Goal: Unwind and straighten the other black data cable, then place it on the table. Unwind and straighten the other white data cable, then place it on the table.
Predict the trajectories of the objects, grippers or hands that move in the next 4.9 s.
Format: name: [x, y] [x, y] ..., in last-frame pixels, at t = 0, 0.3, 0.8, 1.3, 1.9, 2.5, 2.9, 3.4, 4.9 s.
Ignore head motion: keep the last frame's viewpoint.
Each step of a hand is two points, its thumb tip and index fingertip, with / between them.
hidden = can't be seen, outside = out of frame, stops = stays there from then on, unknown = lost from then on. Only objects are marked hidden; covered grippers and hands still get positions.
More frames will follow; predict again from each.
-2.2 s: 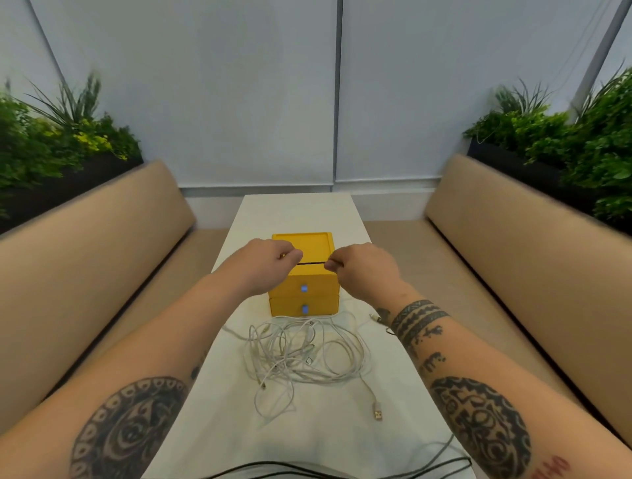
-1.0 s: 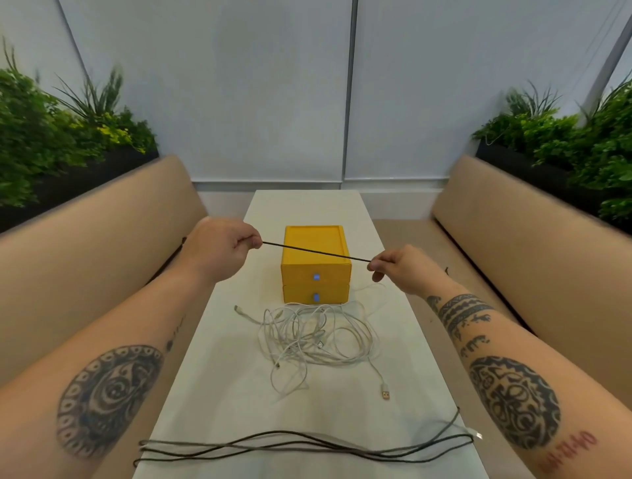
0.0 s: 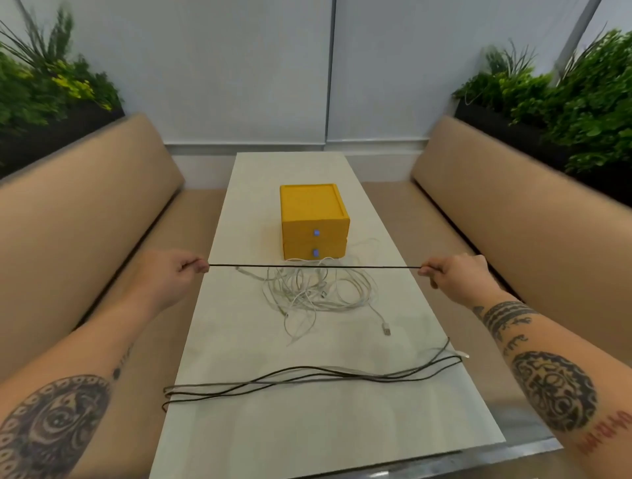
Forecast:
black data cable: [314, 267] [310, 293] [313, 326] [321, 360] [318, 366] [326, 375] stops
white data cable: [314, 289] [314, 289] [314, 289] [314, 289] [314, 289] [314, 289] [314, 289] [304, 299] [335, 250]
left hand: [201, 264]/[209, 270] [194, 293]/[202, 302] [183, 330]/[193, 339] [201, 356]/[206, 364] [233, 368]/[239, 368] [262, 362]/[244, 339] [263, 364]/[243, 334] [295, 303]/[297, 302] [315, 247]/[309, 245]
right hand: [424, 264]/[426, 277] [429, 289]/[425, 299] [461, 332]/[433, 327] [445, 355]/[437, 356] [380, 367]/[380, 360] [370, 353]/[377, 353] [361, 346]/[369, 337] [319, 298]/[322, 301] [347, 220]/[346, 229]

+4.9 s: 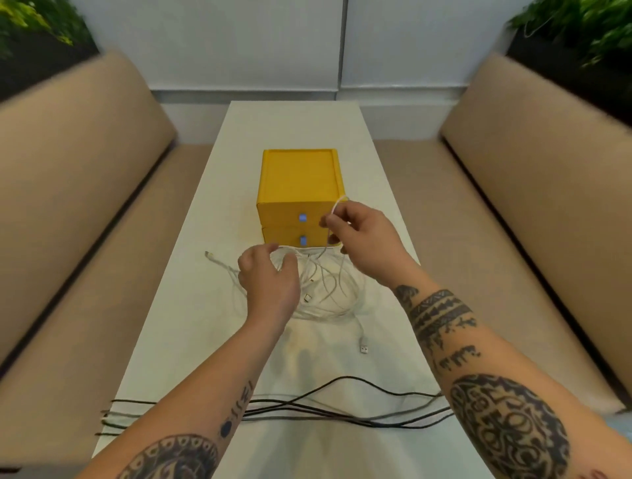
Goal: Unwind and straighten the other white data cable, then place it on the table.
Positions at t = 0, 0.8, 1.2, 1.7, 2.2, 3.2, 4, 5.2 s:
white data cable: [321, 247] [322, 241] [324, 226] [298, 229] [344, 211] [310, 189] [349, 199] [299, 211]
left hand: [287, 250]/[282, 243] [324, 221]/[332, 237] [299, 227]/[312, 245] [298, 154]/[309, 164] [331, 220]/[340, 196] [250, 134]/[267, 136] [349, 211]/[352, 223] [177, 146]/[190, 139]
right hand: [330, 216]/[329, 229] [363, 211]/[327, 237] [328, 158]/[314, 155] [313, 271]/[298, 273] [359, 175]/[344, 188] [359, 225]/[350, 234] [347, 129]/[315, 188] [409, 274]/[396, 280]

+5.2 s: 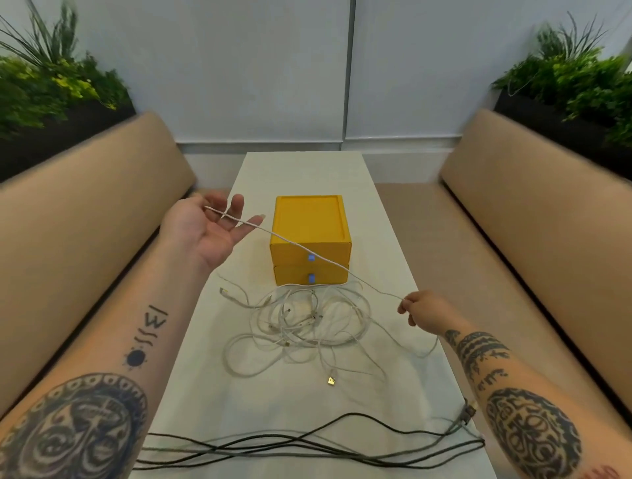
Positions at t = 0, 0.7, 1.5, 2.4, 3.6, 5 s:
white data cable: [308, 251] [350, 256] [332, 237] [350, 211] [304, 311] [333, 252]
left hand: [209, 199]/[221, 194] [361, 289]/[375, 309] [240, 221]/[246, 214] [327, 240]/[338, 263] [142, 183]/[174, 194] [155, 186]/[179, 194]
right hand: [411, 310]/[399, 316] [313, 224]/[305, 246] [408, 251]/[399, 259] [381, 186]/[371, 192] [389, 291]/[378, 322] [402, 172]/[400, 173]

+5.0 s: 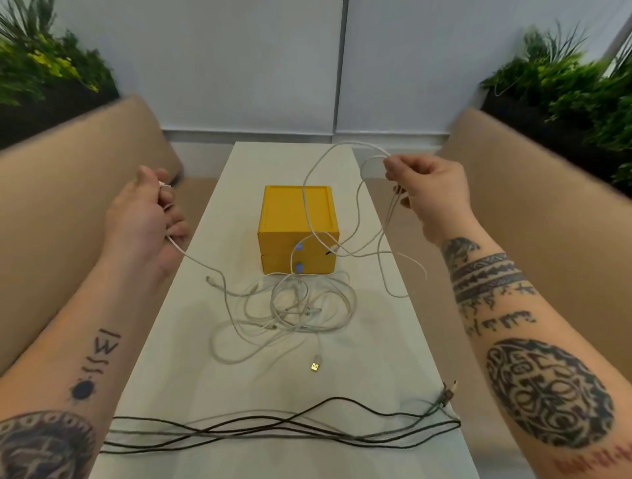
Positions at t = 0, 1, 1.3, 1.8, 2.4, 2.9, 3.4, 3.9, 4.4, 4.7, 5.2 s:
white data cable: [321, 237] [301, 317] [299, 315] [300, 303] [281, 269] [278, 235] [290, 199] [286, 208] [323, 207] [288, 202] [271, 254]
left hand: [142, 166]/[166, 175] [146, 187]/[164, 196] [142, 190]/[155, 193] [186, 179]/[199, 175] [250, 194]/[267, 194] [261, 186]/[278, 185] [238, 121]/[257, 137] [123, 70]/[151, 96] [313, 199]/[294, 204] [181, 150]/[166, 156] [115, 212]/[106, 219]
right hand: [390, 160]/[388, 161] [358, 312]/[374, 323] [378, 303]/[378, 311] [373, 212]/[364, 212] [287, 239]/[284, 240] [280, 231]/[280, 241] [300, 201]/[293, 224] [376, 212]/[370, 230] [335, 204]/[336, 227] [385, 238]/[386, 256] [414, 285]/[412, 296]

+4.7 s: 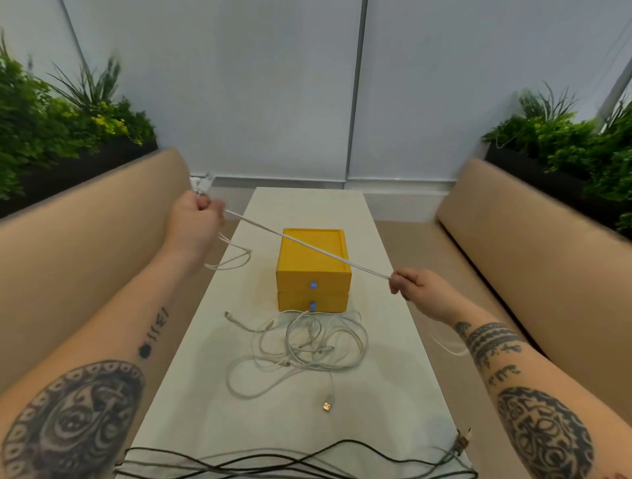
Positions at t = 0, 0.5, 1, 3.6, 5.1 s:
white data cable: [308, 246] [290, 291] [282, 305] [274, 441] [297, 432]
left hand: [222, 202]/[210, 206] [160, 251]/[153, 257] [219, 252]/[208, 260] [162, 411]/[159, 404] [237, 438]/[236, 435]
right hand: [394, 279]/[395, 296] [423, 326]/[422, 337] [430, 358]/[426, 344] [377, 450]/[374, 448] [341, 462]/[346, 421]

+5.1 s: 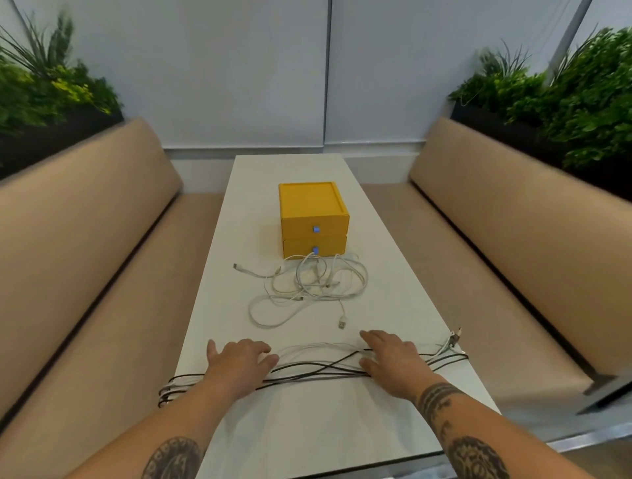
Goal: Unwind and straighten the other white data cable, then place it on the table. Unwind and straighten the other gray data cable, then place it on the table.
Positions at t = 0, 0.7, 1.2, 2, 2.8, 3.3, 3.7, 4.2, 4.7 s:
light gray data cable: [331, 278] [331, 278] [324, 267] [349, 204] [369, 212] [363, 220] [348, 205] [348, 189] [344, 208]
left hand: [273, 351]/[269, 354] [277, 318]/[271, 302] [278, 320]/[271, 300] [337, 199]/[347, 202] [329, 191]/[334, 200] [320, 166]/[328, 174] [277, 173]/[286, 181] [252, 164]/[260, 181] [314, 142]/[318, 156]
right hand: [362, 356]/[362, 329] [340, 300]/[349, 277] [321, 263]/[331, 273] [352, 151]/[346, 159] [360, 161]/[359, 166] [376, 160]/[371, 176] [361, 197]/[353, 206] [343, 168]/[336, 178] [315, 167]/[321, 163]

